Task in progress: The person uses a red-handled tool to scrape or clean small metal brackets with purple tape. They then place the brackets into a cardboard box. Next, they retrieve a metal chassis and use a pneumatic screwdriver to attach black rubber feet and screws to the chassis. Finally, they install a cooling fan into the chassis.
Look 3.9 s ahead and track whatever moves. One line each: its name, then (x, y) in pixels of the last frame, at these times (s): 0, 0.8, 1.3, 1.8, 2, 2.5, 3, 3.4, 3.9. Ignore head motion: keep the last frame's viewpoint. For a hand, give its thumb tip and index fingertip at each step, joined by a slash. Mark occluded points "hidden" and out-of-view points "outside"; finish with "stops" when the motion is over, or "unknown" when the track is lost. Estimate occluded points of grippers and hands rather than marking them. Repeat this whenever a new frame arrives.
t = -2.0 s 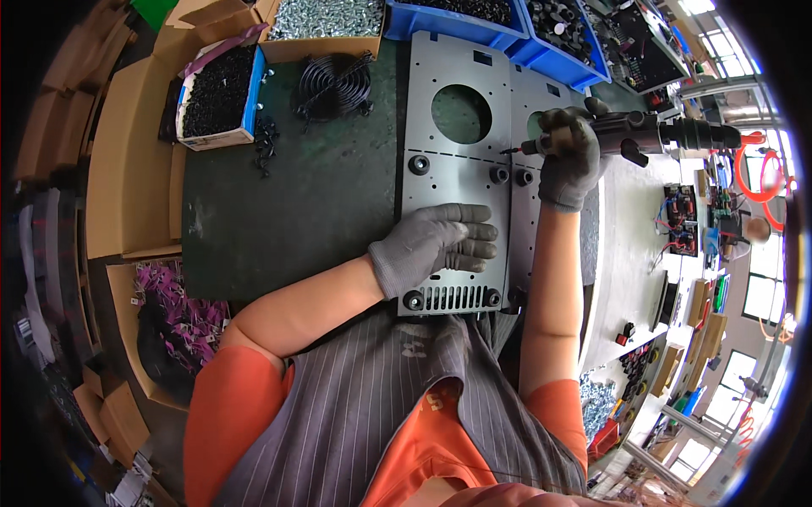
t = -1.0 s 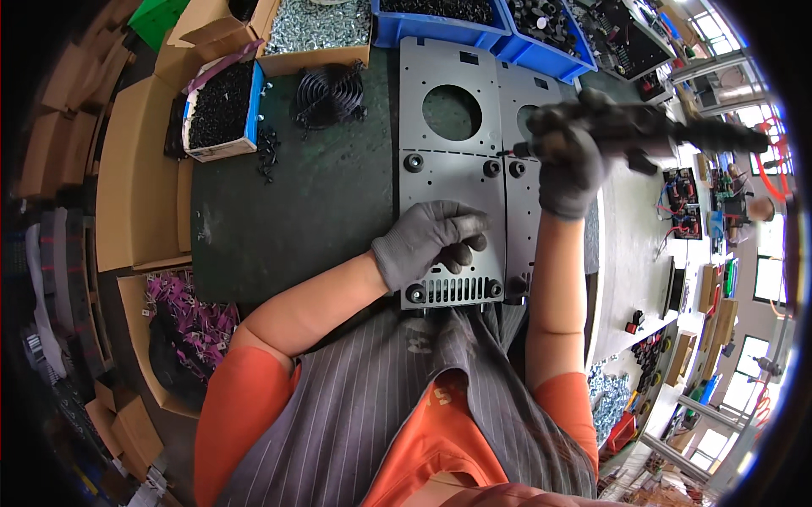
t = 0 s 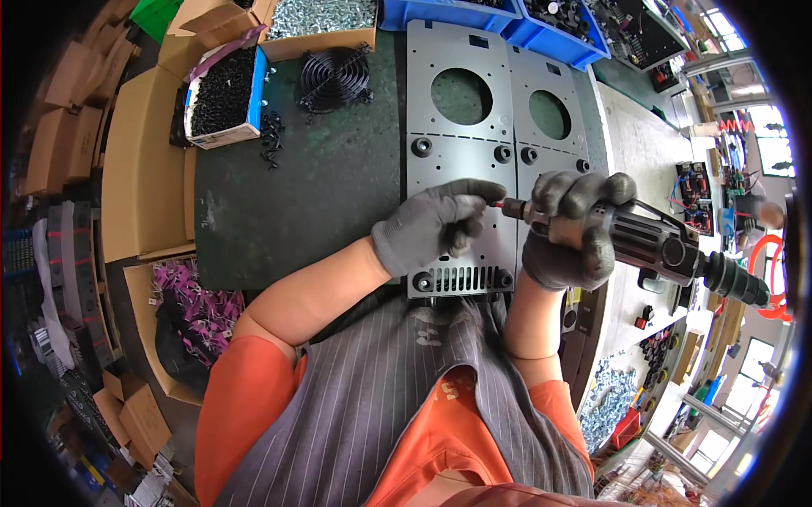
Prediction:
pneumatic screwdriver: (628, 238) (627, 244) (630, 238) (674, 161) (673, 152) (660, 126) (643, 110) (679, 314) (592, 329)
left hand: (471, 199)/(495, 195) (471, 195)/(498, 193) (474, 204)/(503, 207) (473, 204)/(496, 204) (471, 205)/(493, 205) (470, 207)/(493, 206) (469, 203)/(491, 203) (461, 201)/(485, 198) (440, 194)/(461, 180)
right hand: (597, 233)/(621, 178) (609, 249)/(631, 193) (615, 254)/(626, 192) (657, 143)/(663, 134) (651, 134)/(658, 128) (633, 115)/(638, 107) (618, 106)/(625, 96) (665, 308)/(680, 282) (590, 316)/(606, 311)

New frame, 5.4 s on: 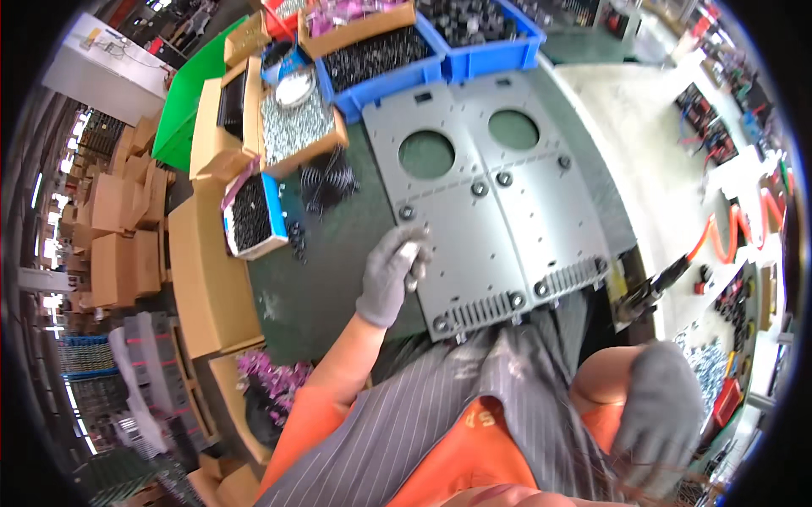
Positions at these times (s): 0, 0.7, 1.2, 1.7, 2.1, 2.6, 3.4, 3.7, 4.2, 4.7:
gray metal chassis: (449, 215) (445, 204) (466, 235) (521, 176) (485, 243) (463, 227) (462, 190) (462, 182) (452, 168) (544, 219)
gray metal chassis: (539, 188) (539, 188) (616, 238) (613, 210) (607, 180) (583, 191) (548, 157) (552, 156) (543, 144) (543, 144)
red rocker switch: hidden hidden hidden hidden hidden (703, 288) (703, 288) (703, 288) (699, 284) (682, 284)
left hand: (410, 247)/(425, 235) (380, 206)/(381, 189) (403, 158)/(408, 178) (425, 45)/outside (446, 359)/(425, 349) (425, 310)/(411, 288) (454, 280)/(452, 246) (457, 277)/(451, 247) (442, 278)/(429, 240) (427, 165)/(430, 125)
right hand: (680, 453)/(652, 495) (459, 138)/(481, 92) (550, 135)/(555, 107) unknown

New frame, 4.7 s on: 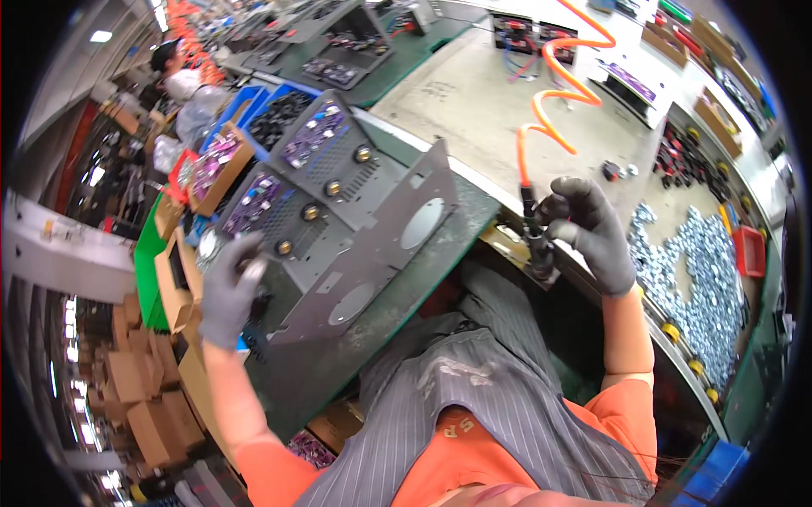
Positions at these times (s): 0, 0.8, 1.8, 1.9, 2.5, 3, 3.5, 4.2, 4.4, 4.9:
gray metal chassis: (368, 190) (367, 173) (380, 171) (380, 172) (381, 185) stops
red rocker switch: (546, 213) (437, 172) (431, 167) stops
red rocker switch: (612, 170) (612, 170) (613, 168) (626, 151) (402, 277) (331, 284) (340, 262) (338, 279) stops
left hand: (261, 263)/(258, 237) (434, 186)/(399, 180) (425, 177)/(401, 175) (424, 174)/(403, 177) (315, 253)/(309, 241) (343, 303)/(317, 286) (342, 279)/(316, 285) (221, 393)/(222, 394) (271, 408)/(273, 411) (278, 352)/(279, 353)
right hand: (554, 230)/(552, 192) (442, 177)/(451, 137) (619, 174)/(618, 151) (620, 164)/(630, 142) (424, 298)/(404, 251) (363, 298)/(331, 287) (351, 280)/(366, 235) (365, 245)/(385, 217) (387, 213)/(404, 196) (346, 200)/(364, 184)

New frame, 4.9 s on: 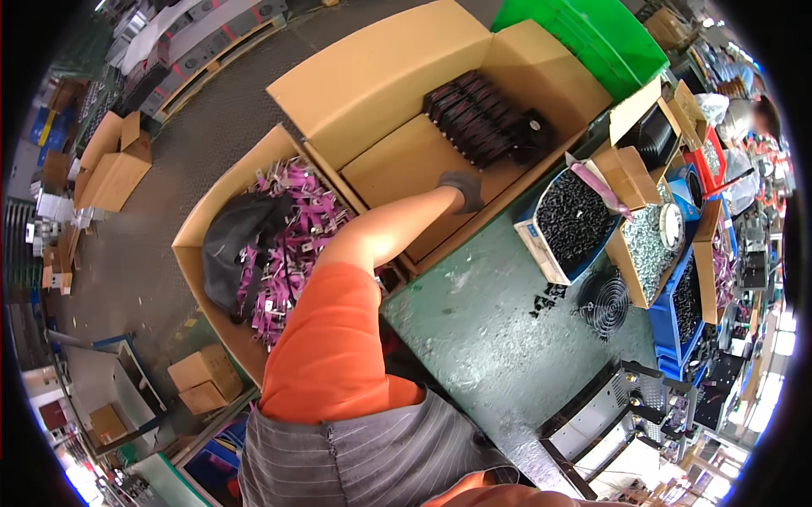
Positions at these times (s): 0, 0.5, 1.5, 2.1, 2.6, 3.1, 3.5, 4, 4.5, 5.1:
black cooling fan: hidden hidden (479, 136) (624, 439) (592, 459) stops
black cooling fan: hidden (496, 141) (480, 126) (633, 439) (615, 458) (595, 464) (593, 477) stops
left hand: (477, 199)/(469, 191) (494, 160)/(494, 150) (464, 129)/(455, 110) (636, 400)/(644, 372) (629, 430)/(629, 413) (602, 441)/(606, 429) (602, 452)/(613, 439) (547, 400)/(568, 370) (555, 410)/(577, 391) (543, 288)/(541, 276)
right hand: (623, 491)/(623, 478) (618, 497)/(617, 485) outside outside outside outside outside outside outside outside

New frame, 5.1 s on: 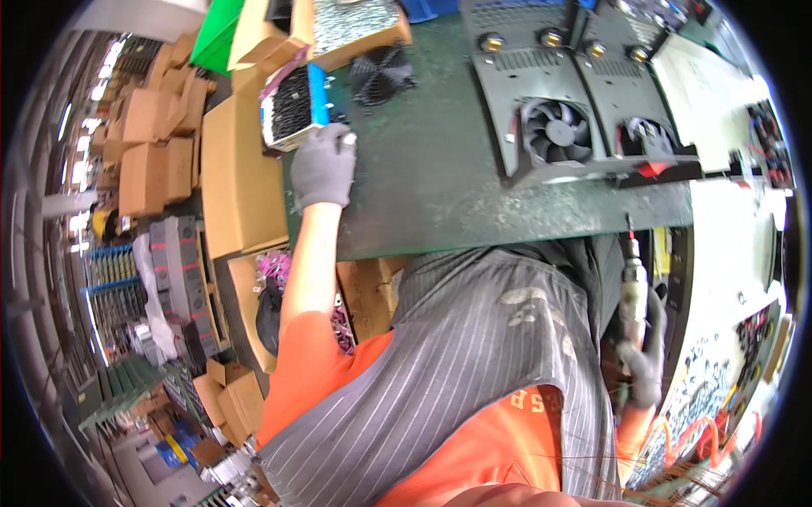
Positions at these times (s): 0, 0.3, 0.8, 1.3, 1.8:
pneumatic screwdriver: (633, 304) (620, 301) (544, 276) (534, 263) (522, 249)
left hand: (350, 137)/(343, 135) (328, 123)/(323, 119) (449, 151)/(459, 126) (444, 147)/(455, 128) (458, 153)/(461, 132)
right hand: (626, 348)/(644, 295) (616, 332)/(610, 302) (534, 333)/(534, 262) (524, 321)/(526, 253) (512, 299)/(526, 236)

